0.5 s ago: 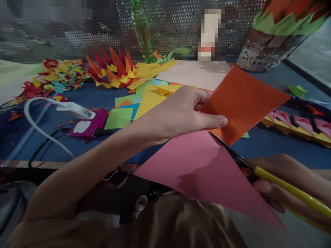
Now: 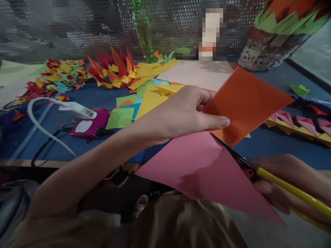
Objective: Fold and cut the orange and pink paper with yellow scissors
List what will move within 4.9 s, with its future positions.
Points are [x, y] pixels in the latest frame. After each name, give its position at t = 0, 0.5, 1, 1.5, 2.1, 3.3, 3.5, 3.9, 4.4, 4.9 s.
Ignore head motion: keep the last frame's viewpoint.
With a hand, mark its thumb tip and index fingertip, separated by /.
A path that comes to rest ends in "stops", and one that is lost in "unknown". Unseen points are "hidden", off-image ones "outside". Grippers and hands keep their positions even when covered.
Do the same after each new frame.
orange and pink paper: [229, 132] [230, 134] [229, 134] [227, 136] [228, 134] [213, 114] [212, 120] [213, 137] stops
yellow-handled scissors: hidden hidden [262, 174] [259, 174] [256, 174] hidden hidden [294, 106] [289, 107] [295, 105]
left hand: [229, 122]/[235, 124] [229, 125]/[236, 125] [230, 126]/[233, 128] [228, 126]/[222, 131] [228, 128]/[243, 125] [230, 106]/[228, 97] [228, 115]/[227, 103] [239, 128]/[233, 116] [231, 123]/[226, 111] [237, 124]/[227, 112]

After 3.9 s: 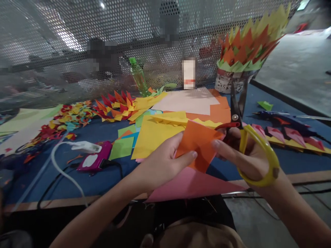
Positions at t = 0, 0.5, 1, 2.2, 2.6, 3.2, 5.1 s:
left hand: [208, 150]/[208, 139] [204, 146]/[203, 135] [207, 147]/[204, 136] [204, 145]/[204, 137] [204, 145]/[205, 136] [206, 147]/[205, 137] [208, 160]/[205, 138]
right hand: [207, 144]/[214, 141] [208, 143]/[212, 142] [210, 140]/[212, 141] [212, 141]/[213, 143] [212, 140]/[219, 149] [210, 140]/[213, 142] [211, 136]/[217, 143]

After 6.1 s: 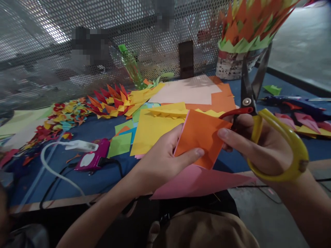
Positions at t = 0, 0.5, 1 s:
left hand: [212, 149]/[210, 126] [217, 151]/[209, 129] [204, 146]/[201, 127]
right hand: [217, 130]/[220, 137] [215, 132]/[214, 129] unknown

